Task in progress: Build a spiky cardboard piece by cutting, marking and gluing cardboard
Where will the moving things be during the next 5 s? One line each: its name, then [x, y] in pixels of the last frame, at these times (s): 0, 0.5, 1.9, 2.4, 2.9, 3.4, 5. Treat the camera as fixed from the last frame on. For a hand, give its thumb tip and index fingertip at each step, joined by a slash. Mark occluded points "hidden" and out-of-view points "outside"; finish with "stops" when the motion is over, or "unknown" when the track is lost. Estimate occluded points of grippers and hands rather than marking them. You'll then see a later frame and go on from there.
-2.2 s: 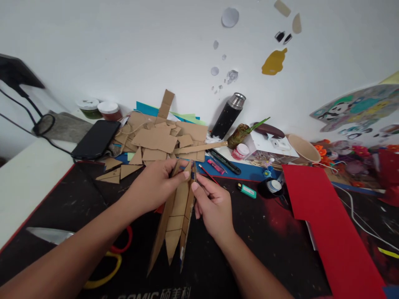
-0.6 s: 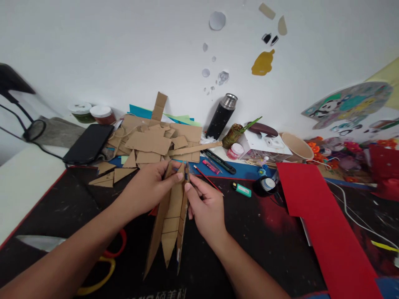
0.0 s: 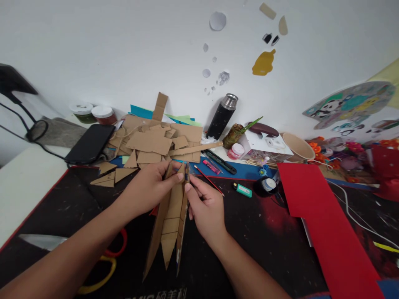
spiky cardboard piece: [170, 216] [173, 213] [169, 220] [165, 220] [163, 220] [163, 220] [172, 209]
left hand: [188, 174]/[189, 175] [191, 171]/[187, 174] [184, 174]/[178, 177] [183, 173]/[179, 177] [182, 174]/[178, 179] [182, 175]/[178, 179] [186, 176]/[172, 183]
right hand: [184, 185]/[180, 174] [188, 182]/[184, 172] [188, 185]/[183, 181] [188, 186]/[181, 179] [186, 187]/[180, 178] [187, 187]/[180, 179] [192, 181]/[190, 185]

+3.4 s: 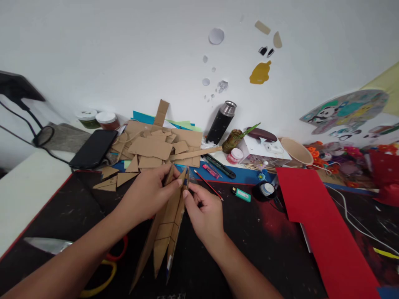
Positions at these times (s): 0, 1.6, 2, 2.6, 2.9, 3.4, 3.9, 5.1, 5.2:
spiky cardboard piece: [163, 224] [172, 213] [173, 211] [169, 219] [168, 218] [171, 216] [137, 178] [126, 210] [123, 211]
right hand: [186, 192]/[180, 183] [191, 186]/[189, 189] [192, 186]/[191, 187] [188, 188]/[188, 192] [187, 189]/[187, 193] [189, 187]/[191, 191] [208, 176]/[197, 183] [164, 216]/[169, 217] [164, 211]/[173, 215]

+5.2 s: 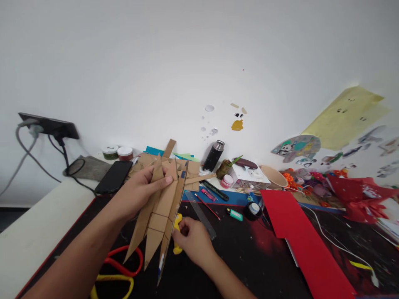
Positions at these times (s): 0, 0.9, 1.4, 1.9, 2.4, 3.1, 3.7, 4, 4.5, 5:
spiky cardboard piece: [159, 214] [155, 210] [155, 207] [154, 214] [151, 212] stops
yellow hot glue gun: [178, 228] [202, 198] [204, 191] [214, 192] [209, 195] [199, 203] stops
left hand: [176, 177]/[171, 178] [174, 179]/[174, 177] [173, 184]/[173, 187] [178, 190]/[175, 193] [172, 186]/[172, 188] [170, 187]/[170, 190] [172, 190]/[170, 194] stops
right hand: [171, 230]/[178, 235] [204, 200]/[197, 208] [204, 192]/[194, 198] [215, 194]/[203, 199] [210, 198]/[195, 201] [197, 205]/[186, 219] [195, 208]/[188, 225] [195, 208]/[189, 227] [196, 208]/[191, 229] [197, 208]/[192, 230]

